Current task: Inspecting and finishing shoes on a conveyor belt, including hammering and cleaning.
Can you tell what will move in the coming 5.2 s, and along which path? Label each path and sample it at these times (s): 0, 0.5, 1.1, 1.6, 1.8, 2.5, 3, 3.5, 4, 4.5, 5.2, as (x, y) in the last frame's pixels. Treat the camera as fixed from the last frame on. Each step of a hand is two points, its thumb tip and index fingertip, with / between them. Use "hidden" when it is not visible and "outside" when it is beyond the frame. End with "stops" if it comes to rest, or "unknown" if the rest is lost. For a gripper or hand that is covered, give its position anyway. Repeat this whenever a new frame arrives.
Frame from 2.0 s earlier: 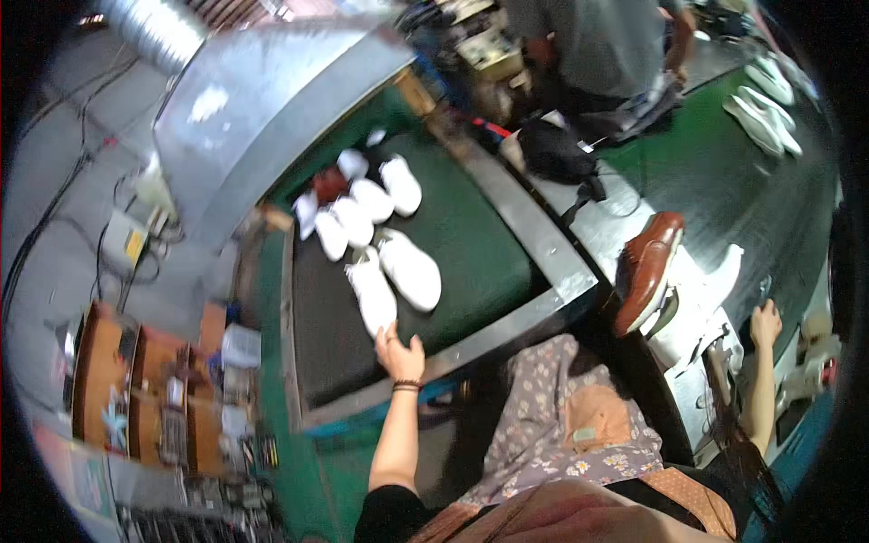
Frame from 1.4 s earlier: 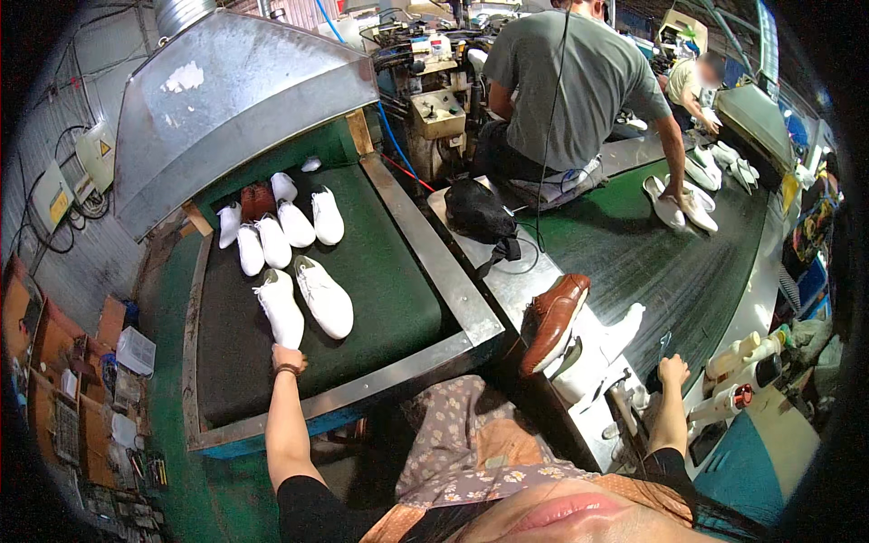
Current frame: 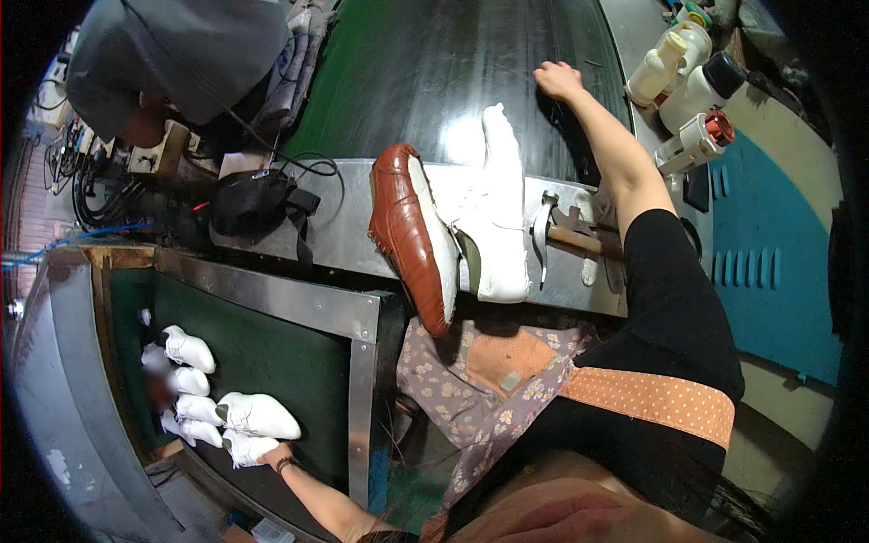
white lace-up shoe: (250, 448) (266, 451) (354, 486) (450, 402) (453, 391) (448, 385) (445, 386) (452, 388) (453, 378) (446, 390) (450, 386)
left hand: (280, 439)/(272, 447) (287, 467)/(278, 454) (373, 509)/(355, 478) (471, 421)/(418, 404) (473, 412)/(420, 394) (466, 410)/(415, 389) (464, 411)/(411, 391) (476, 410)/(419, 395) (473, 401)/(418, 383) (471, 425)/(424, 418) (474, 423)/(423, 414)
right hand: (538, 75)/(539, 72) (518, 130)/(521, 122) (604, 168)/(576, 176) (614, 225)/(579, 244) (593, 172)/(574, 183) (588, 85)/(586, 87) (587, 126)/(580, 112) (562, 126)/(584, 105) (563, 118)/(584, 99) (594, 114)/(594, 98) (581, 95)/(577, 83)

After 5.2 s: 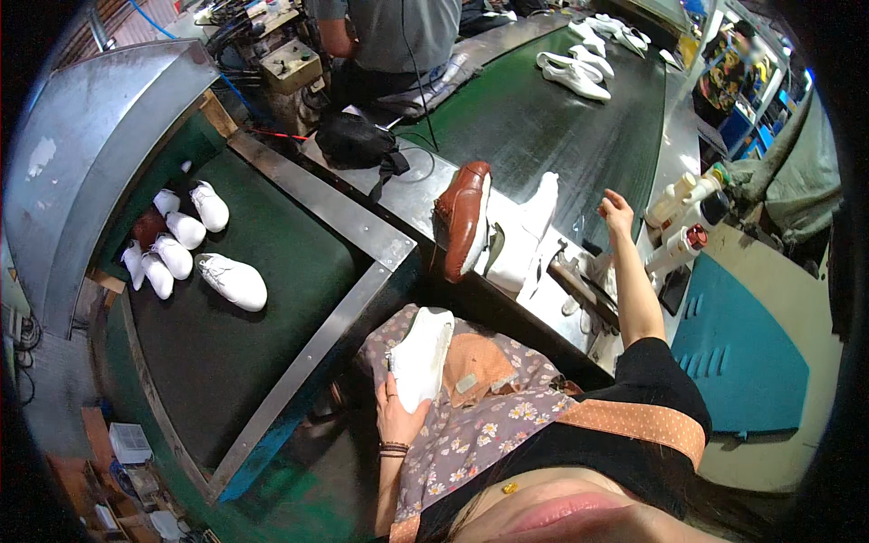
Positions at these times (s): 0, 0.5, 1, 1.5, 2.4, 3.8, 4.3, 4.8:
right hand: (603, 197)/(604, 189) (595, 201)/(592, 196) (596, 200)/(597, 195) (594, 195)/(591, 191) (579, 186)/(575, 182) (588, 199)/(590, 192) (598, 202)/(594, 192) (615, 193)/(608, 174)

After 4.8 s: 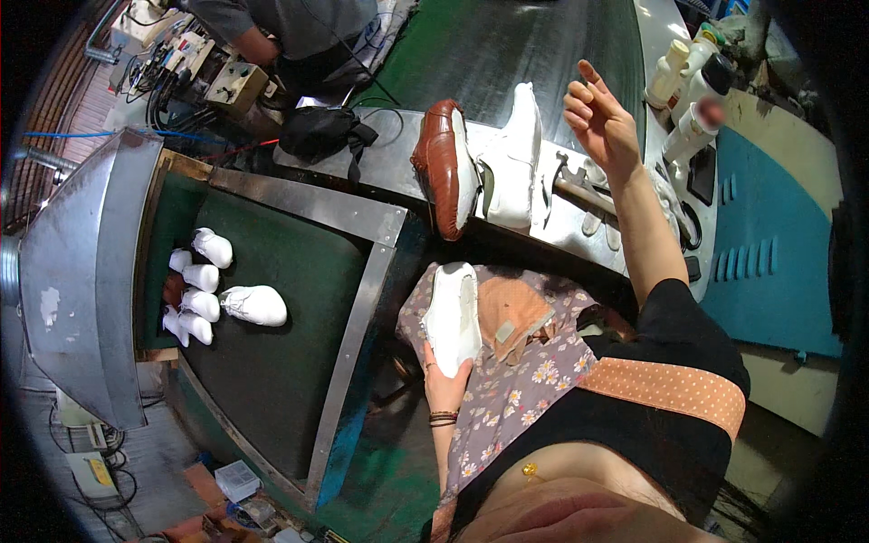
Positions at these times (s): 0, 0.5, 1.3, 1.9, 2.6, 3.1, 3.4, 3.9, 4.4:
right hand: (594, 86)/(577, 67) (586, 102)/(570, 67) (602, 101)/(601, 91) (606, 97)/(600, 83) (610, 94)/(609, 78) (604, 96)/(600, 78) (604, 93)/(598, 79) (611, 83)/(603, 70) (592, 77)/(587, 71)

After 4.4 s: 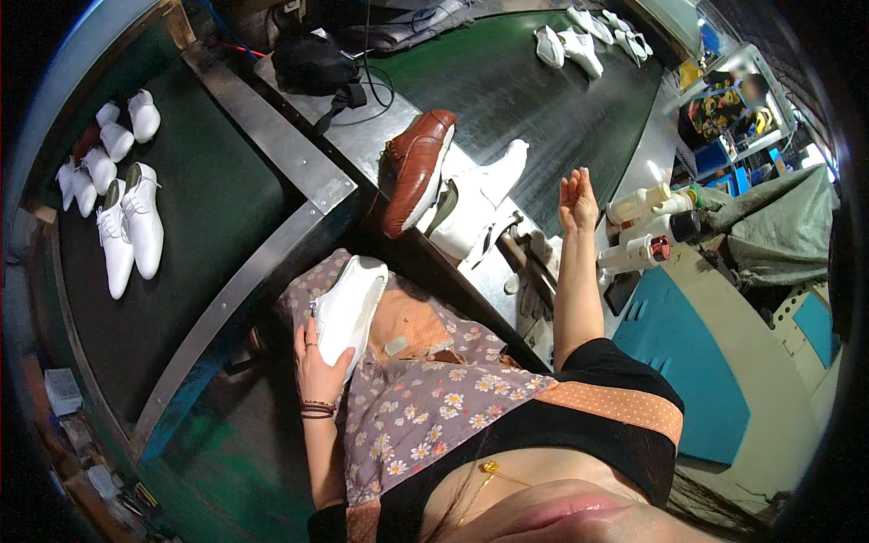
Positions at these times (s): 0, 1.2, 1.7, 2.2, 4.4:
right hand: (581, 175)/(579, 168) (575, 182)/(577, 181) (574, 200)/(579, 193) (560, 195)/(562, 189) (560, 206)/(567, 200)

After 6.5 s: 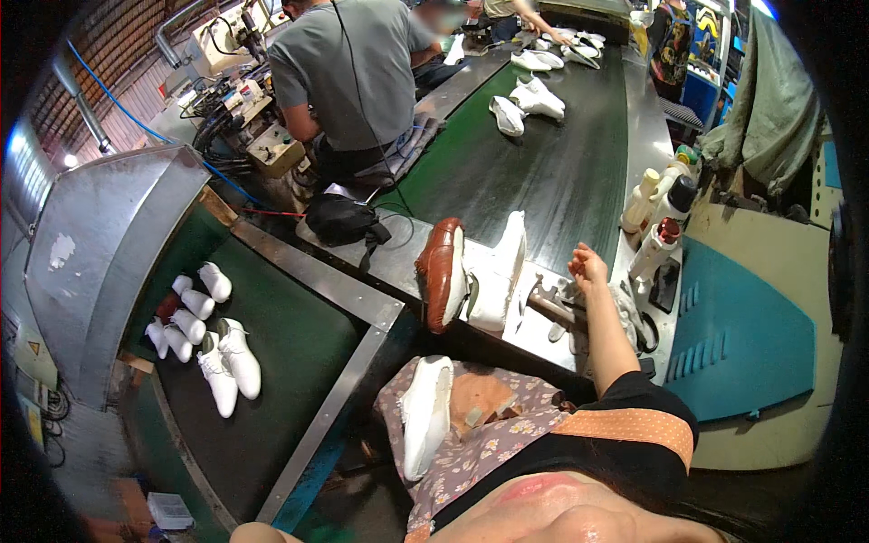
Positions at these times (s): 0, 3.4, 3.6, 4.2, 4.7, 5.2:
right hand: (576, 250)/(577, 243) (601, 232)/(583, 227) (609, 225)/(586, 217) (585, 271)/(548, 250) (588, 271)/(547, 262) (608, 271)/(572, 258)

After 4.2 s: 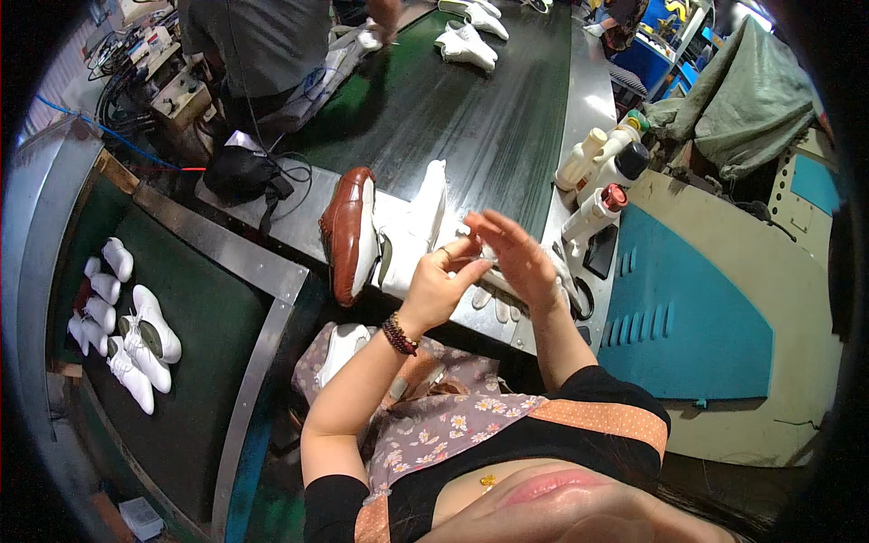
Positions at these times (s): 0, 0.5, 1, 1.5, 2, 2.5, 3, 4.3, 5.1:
white lace-up shoe: (342, 350) (342, 350) (342, 350) (342, 350) (342, 350) (349, 385) (351, 380) (88, 441) (82, 411)
left hand: (483, 265)/(479, 240) (479, 252)/(478, 255) (482, 207)/(485, 211) (448, 264)/(459, 260) (365, 281)/(368, 279) (328, 387)/(306, 380) (371, 397)/(329, 368) (119, 449)/(107, 464) (112, 441)/(98, 454)
right hand: (530, 240)/(485, 211) (529, 237)/(481, 223) (551, 237)/(509, 219) (521, 251)/(477, 239) (463, 283)/(456, 267) (475, 265)/(478, 253) (436, 280)/(431, 275) (193, 353)/(162, 286) (196, 386)/(161, 350)

